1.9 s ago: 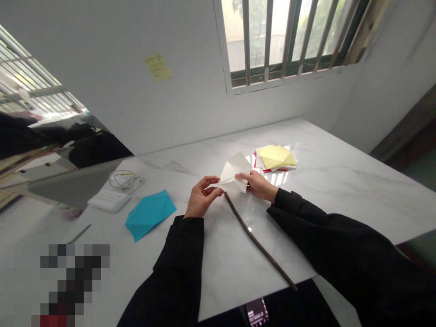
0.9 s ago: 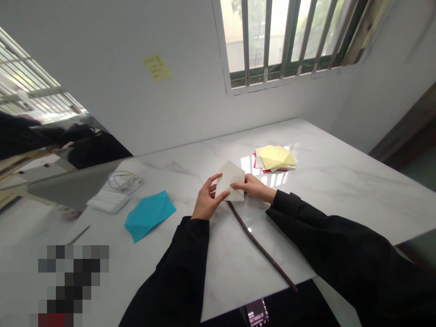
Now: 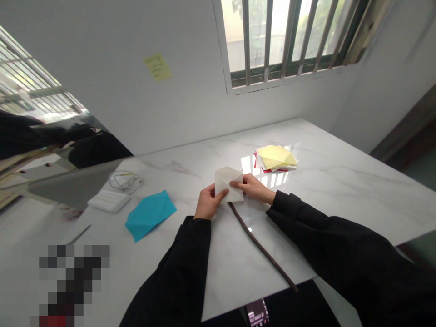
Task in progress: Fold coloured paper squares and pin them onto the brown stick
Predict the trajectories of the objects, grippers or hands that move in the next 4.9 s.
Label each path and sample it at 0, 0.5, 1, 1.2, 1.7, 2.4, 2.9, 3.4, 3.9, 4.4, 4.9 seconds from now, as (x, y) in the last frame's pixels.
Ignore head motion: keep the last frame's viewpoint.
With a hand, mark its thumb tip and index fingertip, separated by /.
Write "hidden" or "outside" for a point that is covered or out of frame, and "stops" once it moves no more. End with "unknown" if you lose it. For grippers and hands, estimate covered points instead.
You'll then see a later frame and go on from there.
white paper square: (229, 183) (227, 181) (227, 182) (224, 181) (217, 179) (221, 172) (219, 165) (219, 163) (220, 163) (221, 163) (197, 186)
left hand: (231, 189)/(228, 185) (222, 182)/(225, 185) (224, 184)/(224, 186) (221, 183)/(221, 184) (214, 180)/(213, 182) (210, 181)/(204, 174) (217, 181)/(212, 182) (215, 180)/(212, 183) (216, 181)/(212, 182) (219, 183)/(212, 178) (194, 205)/(189, 206)
right hand: (229, 184)/(232, 189) (230, 192)/(230, 192) (230, 196)/(229, 193) (228, 192)/(231, 193) (229, 189)/(233, 180) (231, 181)/(233, 178) (232, 176)/(232, 176) (232, 175)/(234, 174) (233, 175)/(236, 177) (232, 176)/(234, 177) (229, 215)/(228, 201)

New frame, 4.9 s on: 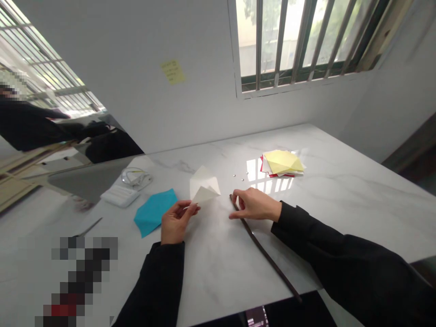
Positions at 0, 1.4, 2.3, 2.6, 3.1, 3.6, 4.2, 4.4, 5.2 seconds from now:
white paper square: (204, 186) (222, 204) stops
brown stick: (262, 250) (268, 241) stops
left hand: (200, 204)/(195, 205) (217, 221)/(217, 223) (217, 219)/(221, 220) (216, 219)/(221, 220) (217, 221)/(220, 219) (216, 220)/(220, 219) (214, 228)/(221, 217) (214, 232)/(221, 218) (213, 232)/(217, 224)
right hand: (233, 216)/(234, 203) (235, 218)/(238, 218) (232, 211)/(232, 210) (231, 216)/(226, 211) stops

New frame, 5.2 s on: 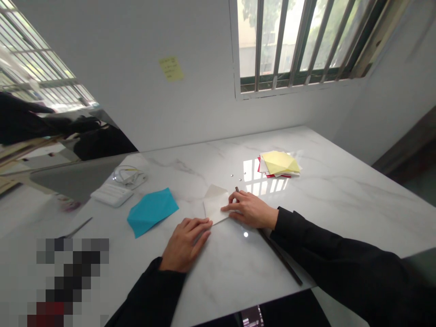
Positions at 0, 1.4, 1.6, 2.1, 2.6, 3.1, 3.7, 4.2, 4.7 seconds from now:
white paper square: (217, 203) (219, 201) (219, 201) (219, 200) (219, 200) (221, 203) (221, 204) (224, 209) (226, 207)
left hand: (210, 232)/(214, 224) (216, 218)/(223, 208) (216, 218)/(224, 207) (215, 218)/(224, 209) (214, 219)/(224, 209) (213, 219)/(223, 209) (213, 219)/(223, 208) (205, 219)/(223, 213) (205, 210)/(196, 190)
right hand: (230, 214)/(222, 210) (231, 215)/(222, 210) (231, 215)/(223, 210) (226, 226)/(221, 225) (225, 229)/(221, 227) (239, 224)/(233, 219) (237, 213)/(235, 210) (228, 195)/(231, 197) (230, 192)/(233, 193)

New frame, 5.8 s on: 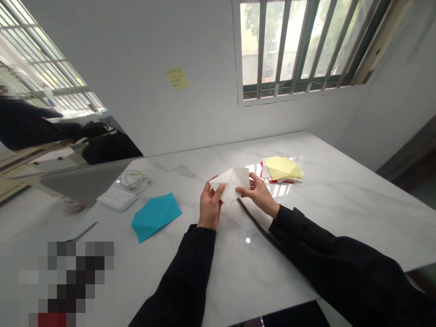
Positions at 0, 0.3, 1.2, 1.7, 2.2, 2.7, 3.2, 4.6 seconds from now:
left hand: (224, 183)/(219, 177) (223, 183)/(224, 182) (229, 189)/(230, 183) (227, 186)/(229, 186) (234, 190)/(232, 187) (234, 189)/(231, 188) (222, 184)/(214, 175) (232, 193)/(227, 183)
right hand: (236, 188)/(241, 179) (234, 191)/(237, 180) (236, 189)/(237, 185) (237, 187)/(239, 184) (237, 188)/(239, 184) (234, 193)/(236, 187) (235, 193)/(240, 189) (239, 187)/(243, 179)

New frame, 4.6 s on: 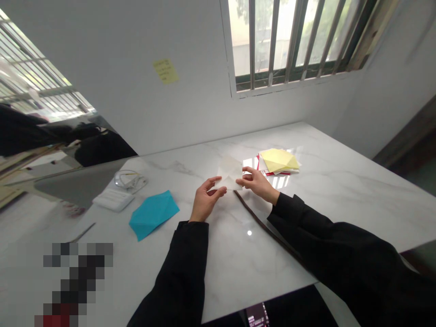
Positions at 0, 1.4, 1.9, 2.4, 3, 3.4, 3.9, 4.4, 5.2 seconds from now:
white paper square: (230, 173) (230, 175) (229, 175) (230, 173) (223, 190) (217, 198) (217, 194) stops
left hand: (228, 187)/(222, 178) (232, 193)/(226, 182) (229, 192)/(225, 190) (227, 189)/(220, 185) (216, 200)/(213, 200) (208, 212)/(206, 213) (210, 211)/(208, 214) (211, 212)/(208, 212) (209, 209)/(206, 213)
right hand: (235, 181)/(239, 173) (233, 186)/(234, 184) (234, 184)/(235, 183) (234, 186)/(236, 182) (235, 194)/(234, 193) (231, 203)/(230, 204) (230, 203)/(231, 204) (229, 200)/(232, 203) (230, 199)/(231, 202)

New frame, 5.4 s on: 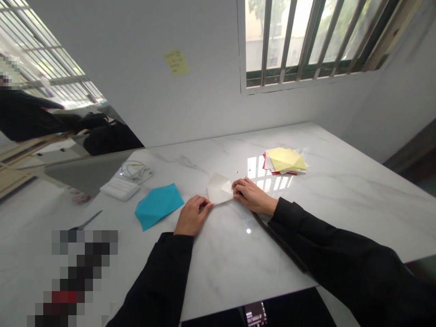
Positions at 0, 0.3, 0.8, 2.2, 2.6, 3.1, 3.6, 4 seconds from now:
left hand: (213, 203)/(210, 208) (212, 203)/(209, 208) (211, 202)/(209, 206) (212, 203)/(216, 201) stops
right hand: (235, 195)/(236, 198) (233, 197)/(232, 196) (234, 197)/(231, 195) (233, 195)/(225, 194) (230, 196)/(225, 199) (230, 199)/(224, 200) (230, 195)/(225, 198) (232, 193)/(227, 196)

